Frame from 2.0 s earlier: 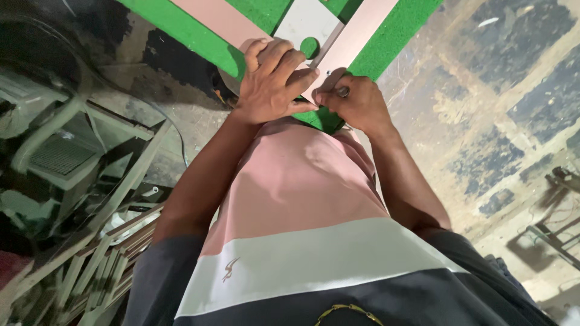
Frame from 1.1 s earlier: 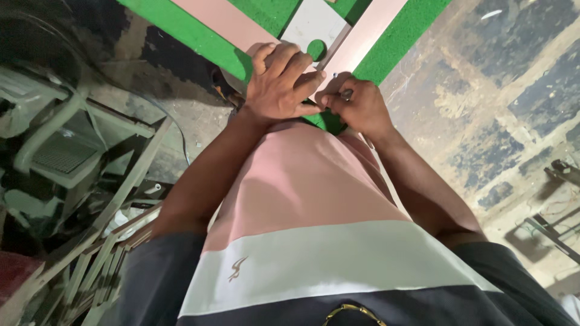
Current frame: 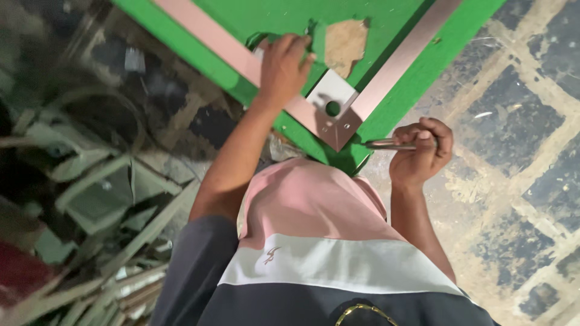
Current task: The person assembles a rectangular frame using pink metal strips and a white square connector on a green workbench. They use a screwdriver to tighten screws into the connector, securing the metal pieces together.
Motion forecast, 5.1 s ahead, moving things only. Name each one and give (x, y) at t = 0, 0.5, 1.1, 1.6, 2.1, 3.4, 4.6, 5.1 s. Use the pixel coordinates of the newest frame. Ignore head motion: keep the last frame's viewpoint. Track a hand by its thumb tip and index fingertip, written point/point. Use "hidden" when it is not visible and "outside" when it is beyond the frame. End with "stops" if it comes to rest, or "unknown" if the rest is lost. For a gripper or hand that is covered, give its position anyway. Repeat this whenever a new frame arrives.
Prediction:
silver metal screwdriver: (401, 144) (388, 138) (372, 131) (364, 124) (359, 123) (372, 135) (377, 126) (377, 115)
left hand: (315, 61)/(311, 39) (283, 28)/(282, 24) (285, 108)/(288, 105) (278, 116)/(279, 111) (285, 109)/(286, 105) (303, 138)/(304, 131) (348, 132)/(355, 111) (338, 159)/(339, 131)
right hand: (427, 135)/(423, 127) (355, 144)/(374, 124) (369, 135)/(421, 122) (367, 125)/(416, 108) (377, 122)/(406, 121) (379, 136)/(426, 121) (368, 128)/(396, 111) (416, 98)/(395, 99)

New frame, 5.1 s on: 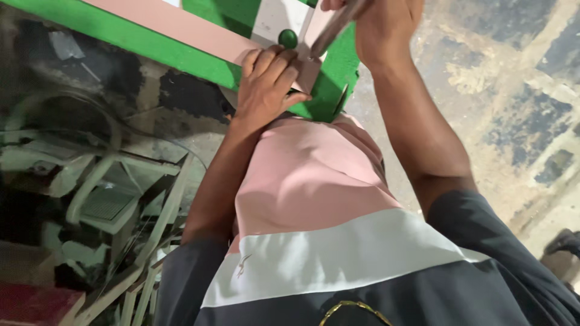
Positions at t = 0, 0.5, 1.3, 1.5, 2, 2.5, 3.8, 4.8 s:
silver metal screwdriver: (333, 29) (334, 36) (334, 48) (340, 43) (327, 42) (333, 42) (342, 38) (324, 30)
left hand: (309, 98)/(299, 63) (314, 100)/(303, 65) (312, 94)/(302, 60) (313, 93)/(303, 60) (313, 95)/(305, 62) (312, 94)/(305, 59) (313, 93)/(304, 58) (302, 83)/(292, 52)

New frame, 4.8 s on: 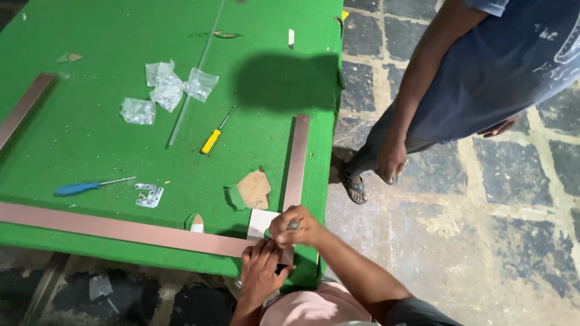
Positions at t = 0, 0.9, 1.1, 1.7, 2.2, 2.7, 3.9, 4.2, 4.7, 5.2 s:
silver metal screwdriver: (291, 227) (283, 226) (283, 222) (287, 217) (292, 237) (297, 229) (289, 233) (290, 232) (289, 230) (303, 224)
left hand: (292, 267)/(278, 246) (290, 264)/(276, 244) (290, 265)/(276, 243) (293, 260)/(280, 241) (291, 266)/(281, 241) (299, 269)/(285, 246) (299, 271)/(284, 250) (299, 271)/(285, 250) (301, 270)/(283, 247) (297, 242)/(292, 240)
right hand: (279, 234)/(287, 232) (267, 225)/(271, 226) (270, 235)/(274, 234) (276, 226)/(281, 227) (277, 227)/(285, 234) (297, 216)/(297, 218) (306, 238)/(289, 233) (305, 232)/(296, 226) (307, 225)/(294, 232) (319, 222)/(312, 222)

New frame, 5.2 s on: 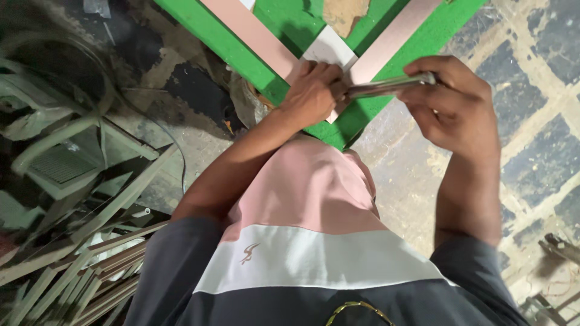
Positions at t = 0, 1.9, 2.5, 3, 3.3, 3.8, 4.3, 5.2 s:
yellow-handled screwdriver: hidden (447, 69) (404, 94) (367, 141) (364, 141) (382, 146) (359, 129) (349, 131)
left hand: (346, 97)/(342, 91) (328, 141)/(325, 95) (329, 134)/(325, 105) (328, 137)/(327, 107) (328, 135)/(331, 106) (324, 137)/(330, 104) (319, 139)/(317, 92) (322, 141)/(314, 105)
right hand: (409, 97)/(405, 92) (508, 84)/(460, 66) (437, 109)/(408, 108) (354, 163)/(354, 160) (342, 159)/(342, 156) (376, 156)/(368, 149) (338, 124)/(340, 128) (331, 132)/(334, 130)

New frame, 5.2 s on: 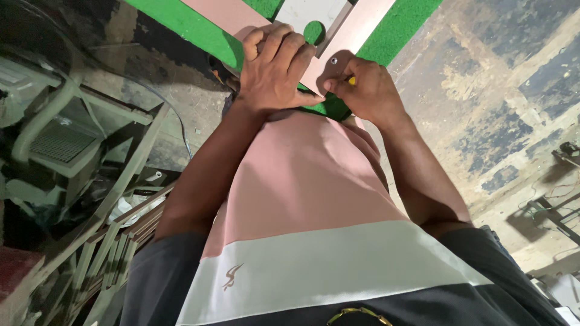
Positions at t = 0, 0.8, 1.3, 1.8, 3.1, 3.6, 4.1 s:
yellow-handled screwdriver: (352, 81) hidden hidden hidden hidden outside outside
left hand: (321, 95)/(306, 51) (326, 85)/(315, 38) (332, 89)/(315, 35) (325, 86)/(315, 38) (326, 88)/(317, 38) (329, 90)/(317, 35) (328, 85)/(317, 38)
right hand: (330, 82)/(334, 77) outside unknown

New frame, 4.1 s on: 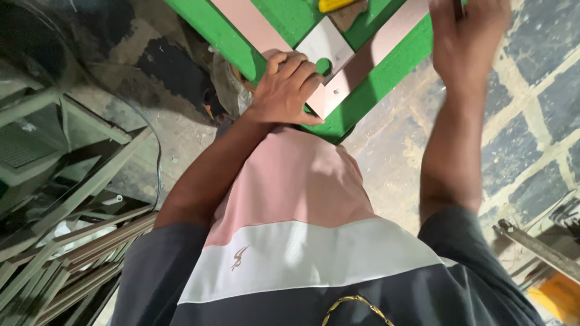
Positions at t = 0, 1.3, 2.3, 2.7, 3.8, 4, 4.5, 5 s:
silver metal screwdriver: hidden (374, 113) (381, 108) (379, 92) (356, 105) (371, 90) (374, 94) (371, 81)

